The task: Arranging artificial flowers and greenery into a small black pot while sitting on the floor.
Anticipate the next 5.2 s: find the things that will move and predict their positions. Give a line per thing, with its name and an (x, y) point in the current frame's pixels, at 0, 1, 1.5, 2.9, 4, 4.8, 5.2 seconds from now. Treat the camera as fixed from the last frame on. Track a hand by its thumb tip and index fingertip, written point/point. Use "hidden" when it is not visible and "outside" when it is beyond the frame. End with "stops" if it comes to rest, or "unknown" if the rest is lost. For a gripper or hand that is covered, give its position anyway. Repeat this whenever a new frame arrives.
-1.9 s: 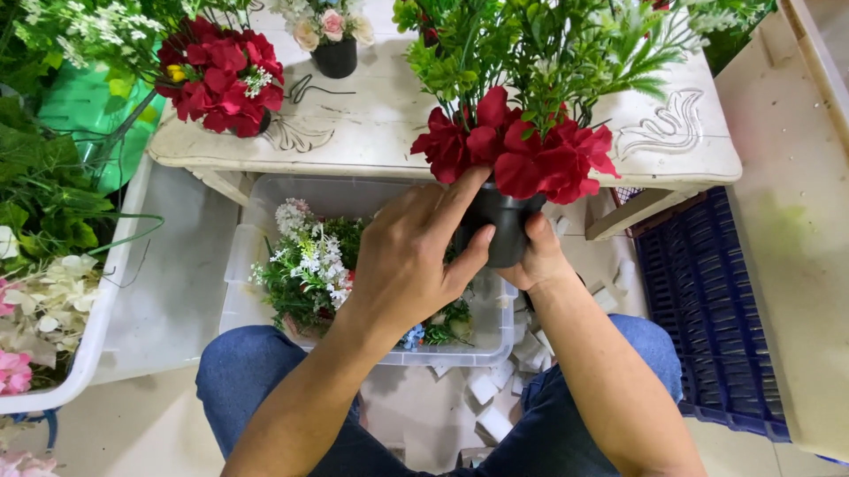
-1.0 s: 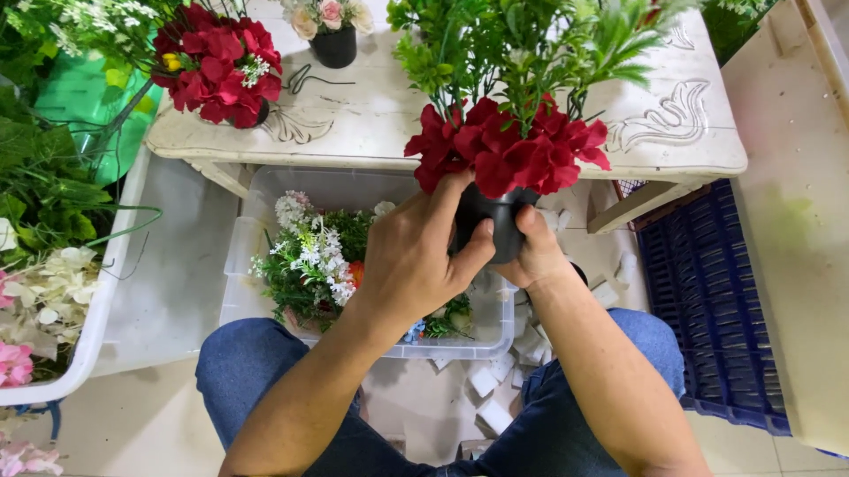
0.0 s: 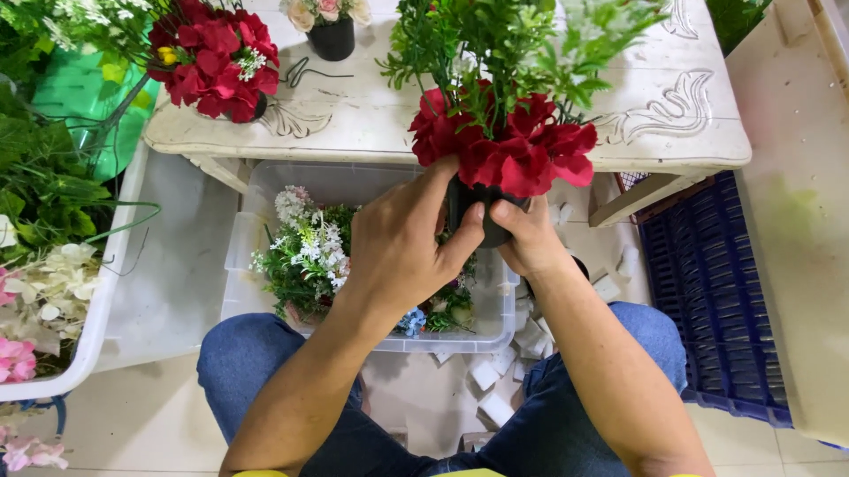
small black pot with red and cream flowers and greenery: (499, 133) (497, 120) (493, 122) (445, 133) (452, 135) (453, 139) (464, 136)
left hand: (476, 205)/(456, 156) (472, 197)/(393, 105) (511, 227)/(492, 159) (485, 219)/(466, 162) (488, 221)/(479, 165) (493, 237)/(494, 171) (473, 204)/(461, 157)
right hand: (500, 210)/(489, 170) (471, 204)/(493, 168) (450, 225)/(503, 168) (434, 238)/(488, 170) (431, 234)/(485, 164) (435, 233)/(486, 168) (440, 225)/(487, 166)

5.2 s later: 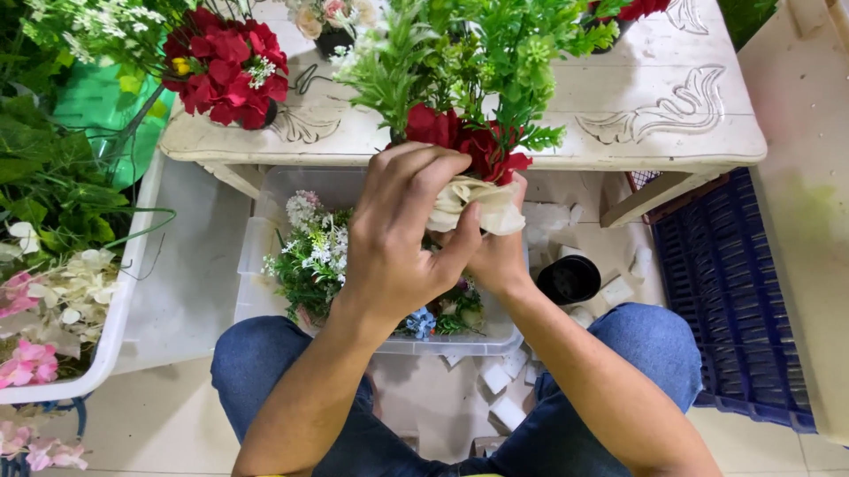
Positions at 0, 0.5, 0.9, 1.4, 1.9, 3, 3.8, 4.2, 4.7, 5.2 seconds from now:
small black pot with red and cream flowers and greenery: (471, 139) (480, 130) (490, 131) (488, 130) (487, 133) (481, 137) (498, 127) stops
left hand: (479, 205)/(467, 158) (431, 186)/(438, 152) (437, 163)/(442, 156) (451, 173)/(457, 160) (452, 181)/(453, 180) (444, 181)/(459, 152) (462, 209)/(459, 206) (445, 170)/(448, 159) (454, 187)/(463, 178) (467, 208)/(462, 162)
right hand: (448, 226)/(495, 169) (447, 217)/(485, 167) (451, 212)/(471, 187) (450, 220)/(468, 197) (455, 214)/(469, 191) (443, 220)/(469, 186) (462, 207)/(485, 176) (456, 208)/(485, 176) (460, 211)/(481, 184) (455, 208)/(479, 177)

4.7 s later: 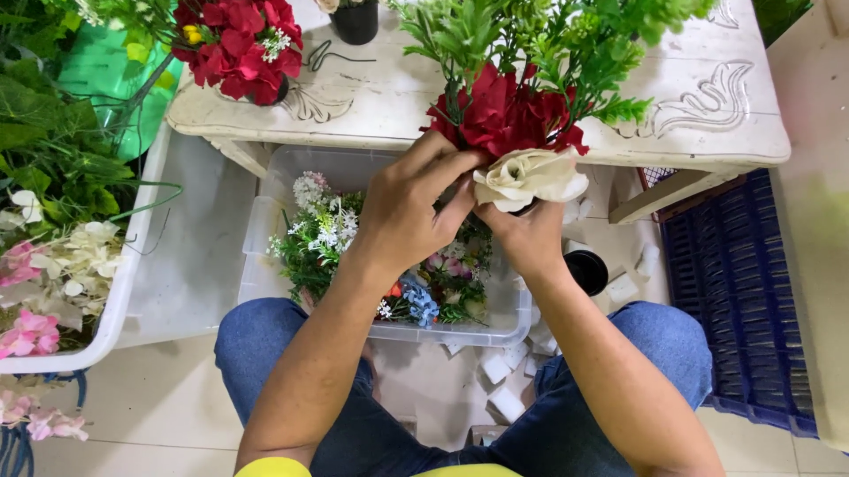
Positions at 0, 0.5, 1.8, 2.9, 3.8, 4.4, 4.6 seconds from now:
small black pot with red and cream flowers and greenery: (512, 117) (512, 114) (496, 119) (515, 109) (494, 109) (474, 107) (473, 103)
left hand: (472, 174)/(482, 165) (489, 196)/(485, 147) (462, 204)/(485, 140) (449, 146)/(441, 136) (516, 245)/(472, 127) (490, 217)/(464, 134) (484, 214)/(463, 137)
right hand: (474, 199)/(497, 173) (469, 196)/(495, 165) (464, 195)/(518, 145) (479, 199)/(507, 159) (472, 241)/(483, 182) (500, 212)/(557, 121) (530, 191)/(594, 114)

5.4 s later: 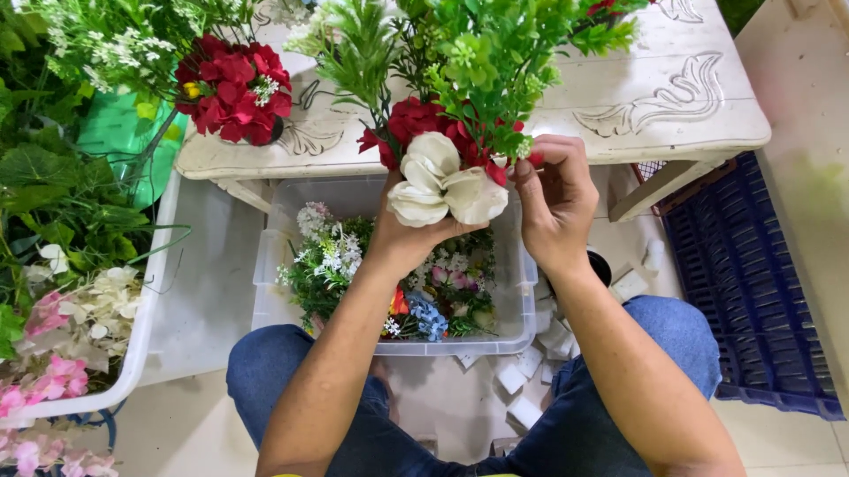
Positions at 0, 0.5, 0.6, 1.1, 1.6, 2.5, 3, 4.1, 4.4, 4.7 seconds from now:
left hand: (482, 224)/(432, 149) (490, 230)/(457, 164) (495, 235)/(462, 166) (490, 229)/(467, 169) (487, 238)/(463, 169) (486, 230)/(459, 164) (487, 236)/(458, 169) (489, 233)/(464, 173) stops
right hand: (523, 157)/(521, 151) (521, 152)/(536, 120) (517, 151)/(522, 139) (522, 161)/(518, 142) (510, 164)/(508, 172) (498, 172)/(507, 179) (508, 175)/(510, 176) (490, 178)/(515, 155) (499, 175)/(504, 166) (508, 172)/(514, 169)

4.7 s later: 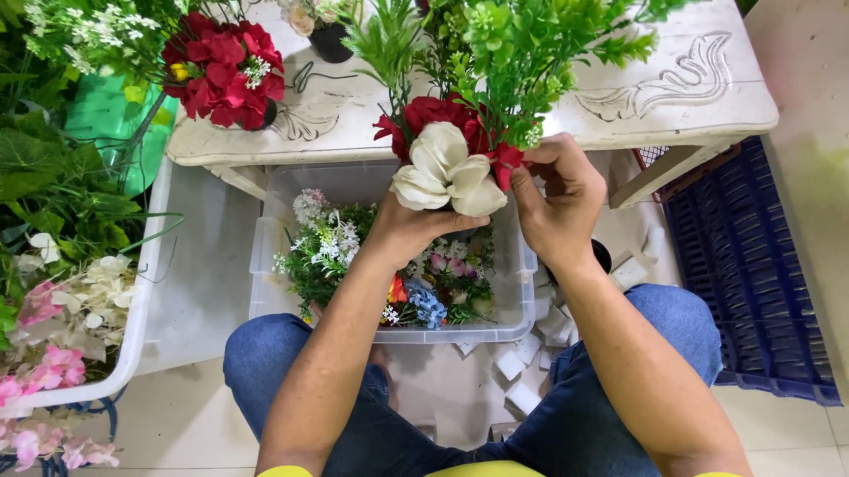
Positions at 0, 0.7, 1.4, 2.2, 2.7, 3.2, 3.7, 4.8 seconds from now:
small black pot with red and cream flowers and greenery: (454, 119) (453, 118) (445, 115) (446, 113) (432, 107) (429, 109) (442, 119) (454, 131)
left hand: (491, 223)/(470, 163) (494, 219)/(472, 165) (479, 207)/(461, 169) (481, 207)/(464, 161) (479, 186)/(446, 144) (484, 178)/(416, 133) (480, 180)/(451, 174) (492, 194)/(461, 162)
right hand: (514, 162)/(520, 159) (509, 150)/(526, 140) (476, 184)/(489, 192) (518, 151)/(530, 146) (496, 171)/(494, 154) (477, 187)/(527, 122) (455, 210)/(464, 171) (457, 206)/(458, 182)

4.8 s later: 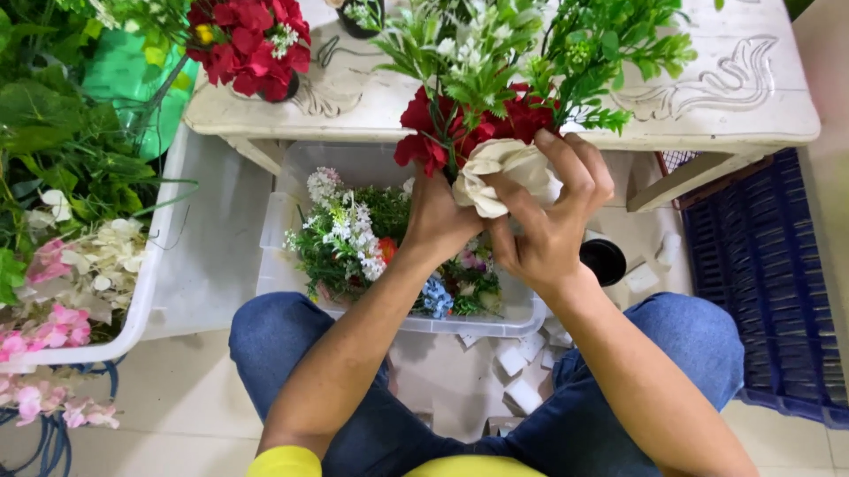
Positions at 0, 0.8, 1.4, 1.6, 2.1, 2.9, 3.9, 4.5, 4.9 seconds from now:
small black pot with red and cream flowers and greenery: (486, 122) (479, 120) (478, 118) (478, 118) (476, 115) (477, 115) (468, 104) (561, 125) (563, 105)
left hand: (520, 193)/(488, 156) (512, 199)/(485, 144) (507, 202)/(487, 142) (507, 199)/(488, 144) (506, 195)/(483, 139) (523, 192)/(480, 177) (504, 195)/(468, 156) (536, 233)/(500, 130) (522, 199)/(488, 129)
right hand: (484, 202)/(486, 177) (503, 201)/(500, 169) (504, 192)/(498, 163) (505, 194)/(497, 163) (501, 192)/(500, 160) (551, 143)/(569, 124) (503, 193)/(506, 157) (514, 196)/(528, 158) (525, 190)/(534, 168)

